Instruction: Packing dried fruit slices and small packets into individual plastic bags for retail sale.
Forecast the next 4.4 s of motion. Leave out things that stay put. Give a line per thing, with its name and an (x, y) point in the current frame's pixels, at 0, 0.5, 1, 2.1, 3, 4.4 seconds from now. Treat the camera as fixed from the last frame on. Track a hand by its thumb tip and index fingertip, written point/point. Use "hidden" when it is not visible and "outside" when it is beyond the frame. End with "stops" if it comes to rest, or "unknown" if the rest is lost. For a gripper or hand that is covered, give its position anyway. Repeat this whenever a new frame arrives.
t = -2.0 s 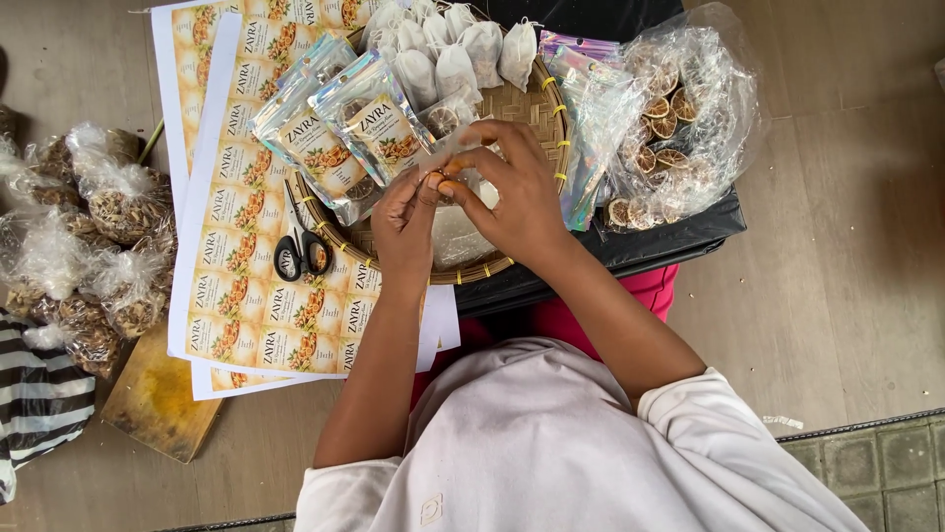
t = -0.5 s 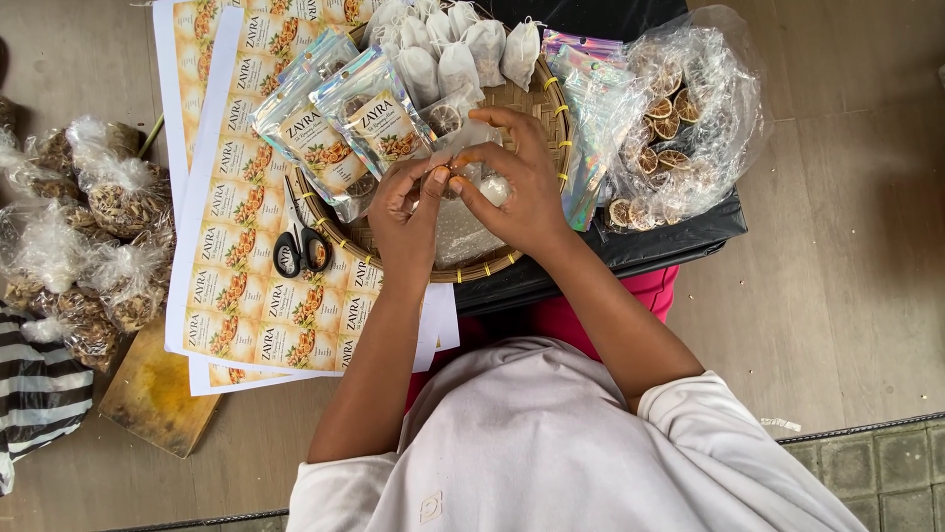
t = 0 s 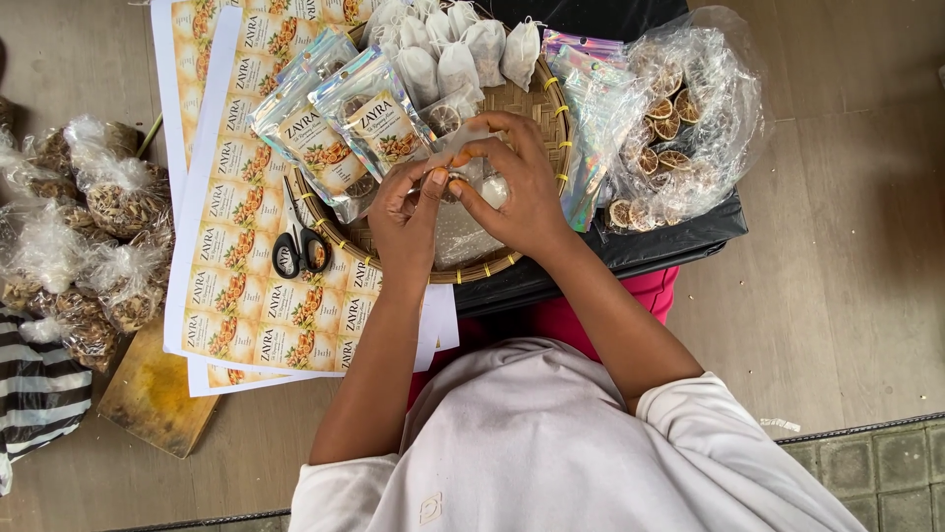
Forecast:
small clear sachet with dried citrus slice: (455, 167) (452, 175) (451, 175) (450, 174) (456, 179) (481, 224)
left hand: (441, 170)/(443, 156) (431, 171)/(439, 156) (429, 170)/(434, 157) (426, 168)/(429, 151) (429, 173)/(431, 159) (435, 215)/(464, 235)
right hand: (452, 179)/(459, 161) (457, 175)/(467, 159) (463, 171)/(489, 111) (464, 171)/(459, 159) (471, 161)/(478, 141) (512, 186)/(513, 202)

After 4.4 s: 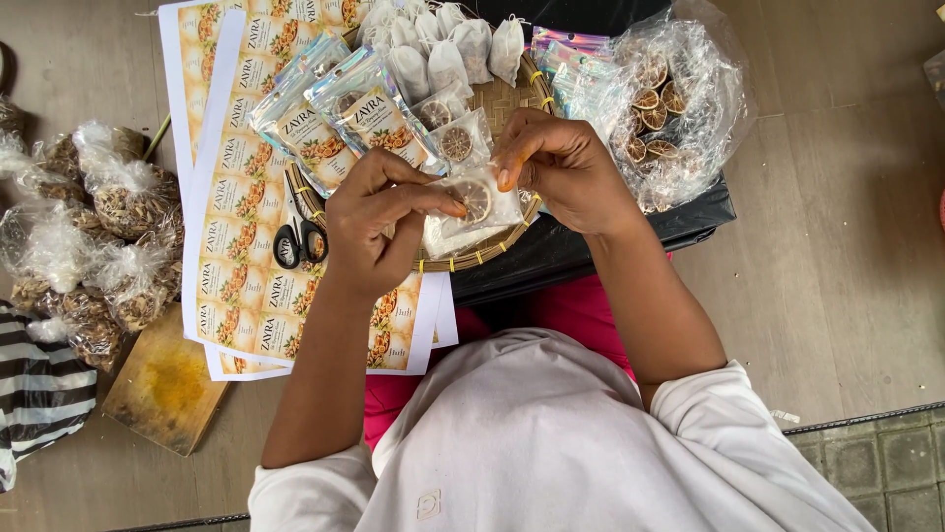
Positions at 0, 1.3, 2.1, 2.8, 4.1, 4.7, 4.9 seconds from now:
small clear sachet with dried citrus slice: (471, 201) (446, 158) (463, 151) (446, 161) (426, 135) (493, 78) (476, 121)
left hand: (427, 191)/(455, 210) (444, 167)/(444, 156) (451, 165)/(445, 124) (412, 168)/(414, 154) (418, 149)/(414, 127) (383, 149)/(367, 111) (397, 154)/(387, 124)
right hand: (501, 164)/(502, 180) (461, 160)/(466, 140) (467, 139)/(468, 120) (467, 142)/(470, 147) (470, 126)/(464, 107) (527, 73)/(527, 66) (509, 111)/(505, 103)

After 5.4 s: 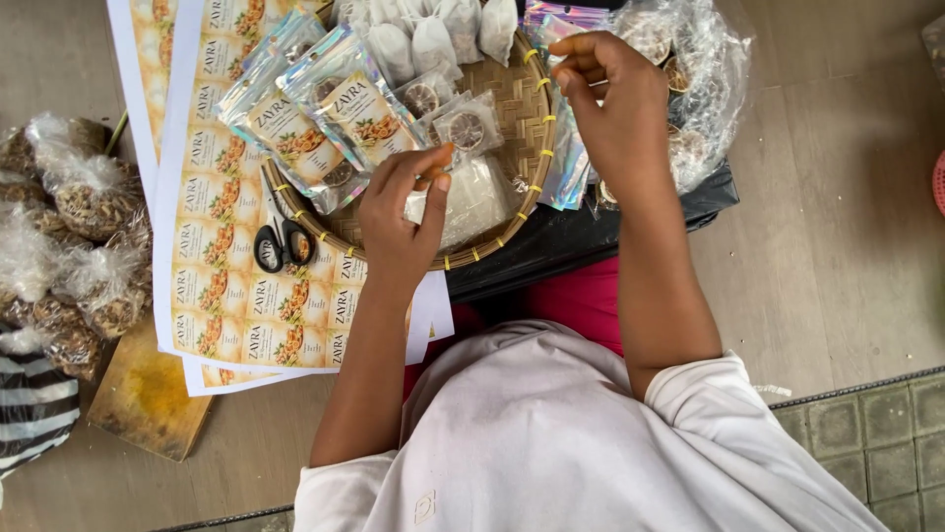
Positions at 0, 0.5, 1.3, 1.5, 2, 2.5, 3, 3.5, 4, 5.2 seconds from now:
holographic zip pouch: hidden hidden hidden hidden hidden hidden (562, 19) (548, 36) (528, 62) (471, 192)
left hand: (441, 177)/(448, 152) (523, 231)/(538, 190) (557, 222)/(563, 181) (562, 224)/(576, 176) (564, 217)/(579, 179) (565, 214)/(571, 192) (567, 215)/(582, 172) (565, 220)/(572, 181) (584, 228)/(581, 179) (481, 228)/(485, 221)
right hand: (568, 73)/(553, 51) (557, 223)/(566, 156) (590, 27)/(556, 10) (589, 22)/(549, 16) (566, 33)/(558, 26) (556, 23)/(559, 27) (557, 19)/(561, 12) unknown

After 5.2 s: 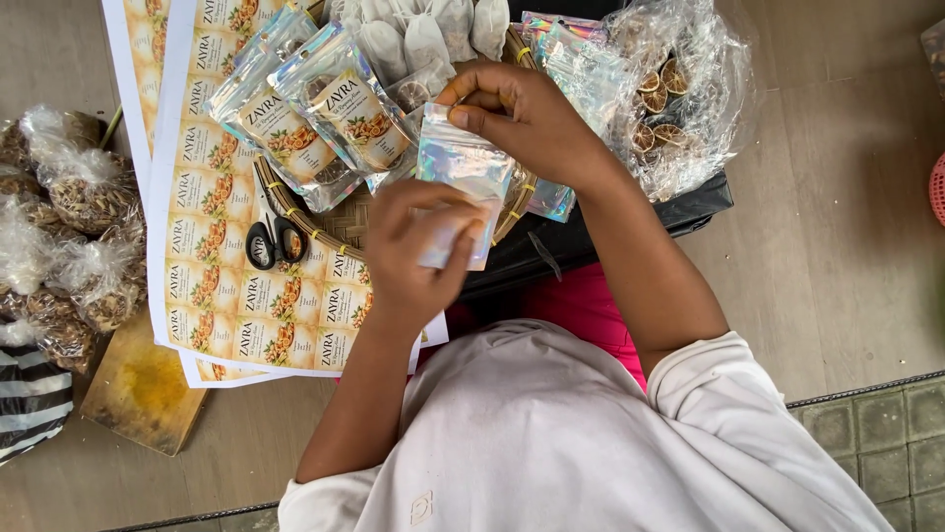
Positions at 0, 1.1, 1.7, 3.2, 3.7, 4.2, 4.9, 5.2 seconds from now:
holographic zip pouch: (462, 185) (449, 236) (466, 269) (342, 170) (327, 178) (320, 170) (306, 169) (305, 172)
left hand: (470, 221)/(475, 214) (437, 178)/(433, 164) (418, 183)/(429, 179) (327, 164)/(331, 122) (299, 173)/(313, 130) (336, 173)/(354, 137) (321, 152)/(352, 152) (318, 154)/(331, 132)
right hand: (452, 115)/(442, 107) (436, 143)/(447, 150) (441, 177)/(446, 182) (406, 211)/(407, 202) (418, 181)/(407, 190) (427, 203)/(390, 163) (403, 239)/(375, 176) (409, 257)/(387, 198)

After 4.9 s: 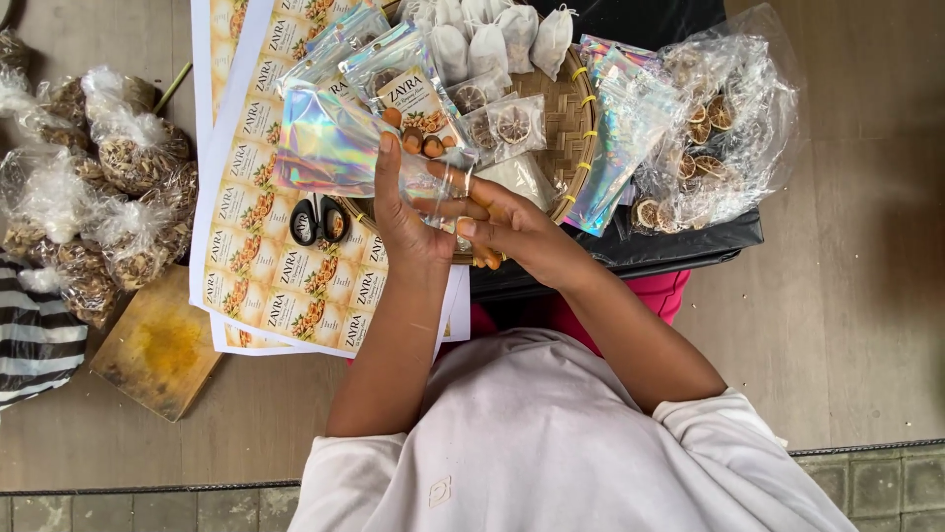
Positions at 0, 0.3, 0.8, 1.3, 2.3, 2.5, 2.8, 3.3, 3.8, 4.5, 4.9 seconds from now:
small clear sachet with dried citrus slice: (511, 126) (511, 126) (514, 120) (503, 164) (494, 145) (538, 113) (535, 152) (508, 155) (492, 223) (476, 139) (457, 150)
holographic zip pouch: (369, 151) (363, 155) (366, 136) (362, 143) (411, 153) (451, 125) (508, 200) (499, 195) (501, 206) (498, 132) (497, 135)
left hand: (384, 137)/(410, 142) (380, 139)/(391, 122) (382, 126)/(388, 109) (354, 153)/(372, 121) (413, 151)/(433, 93) (374, 202)/(390, 118) (404, 197)/(447, 123) (493, 161)/(500, 160) (518, 166)/(506, 203) (473, 171)/(452, 154) (479, 163)/(462, 143)
right hand: (454, 227)/(432, 166) (454, 246)/(440, 188) (533, 127)/(519, 70) (518, 173)/(521, 160) (503, 159)/(519, 151) (552, 133)/(566, 110) (556, 151)/(557, 121) (519, 128)/(516, 125) (518, 215)/(520, 196) (513, 154)/(507, 138) (532, 148)/(516, 134)

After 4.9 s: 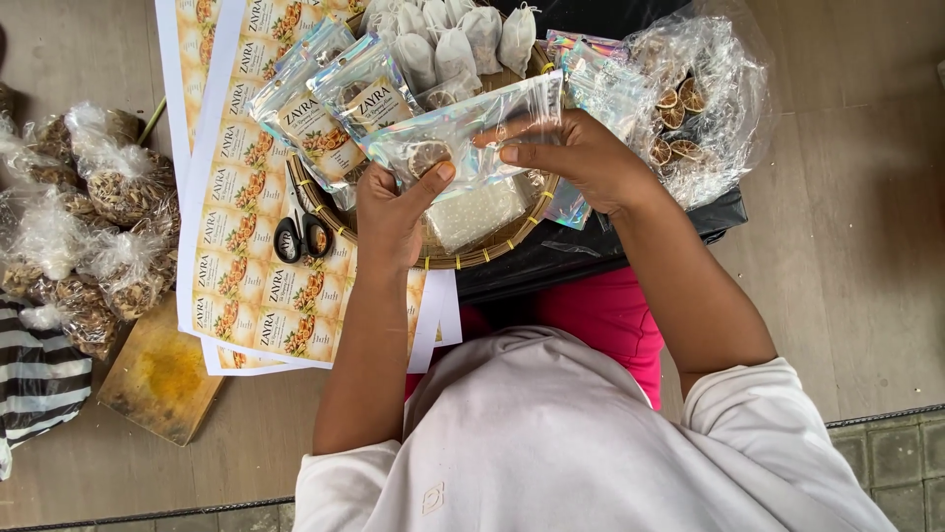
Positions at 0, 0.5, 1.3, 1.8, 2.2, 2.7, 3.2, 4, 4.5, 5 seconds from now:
small clear sachet with dried citrus slice: (428, 158) (416, 165) (451, 218) (383, 235) (386, 233) (419, 241) (430, 248) (440, 242) (417, 131) (418, 142)
holographic zip pouch: (465, 140) (454, 144) (472, 173) (389, 186) (392, 185) (435, 195) (450, 203) (459, 197) (450, 105) (454, 126)
small clear sachet with dried citrus slice: (461, 127) (461, 127) (461, 127) (461, 127) (467, 139) (513, 73) (503, 102) (474, 153) (494, 86) (479, 121)
left hand: (452, 169)/(434, 151) (441, 173)/(425, 153) (332, 178)/(417, 130) (338, 165)/(432, 150) (337, 165)/(440, 152) (400, 176)/(481, 181) (417, 187)/(496, 183) (423, 167)/(511, 178) (332, 162)/(399, 116) (418, 172)/(389, 184)
right hand: (498, 152)/(482, 138) (500, 149)/(492, 151) (506, 126)/(520, 135) (475, 76)/(460, 43) (473, 144)/(463, 119) (529, 90)/(535, 63) (520, 114)/(529, 87) (498, 114)/(495, 121) (513, 88)/(539, 82) (514, 128)/(516, 111)

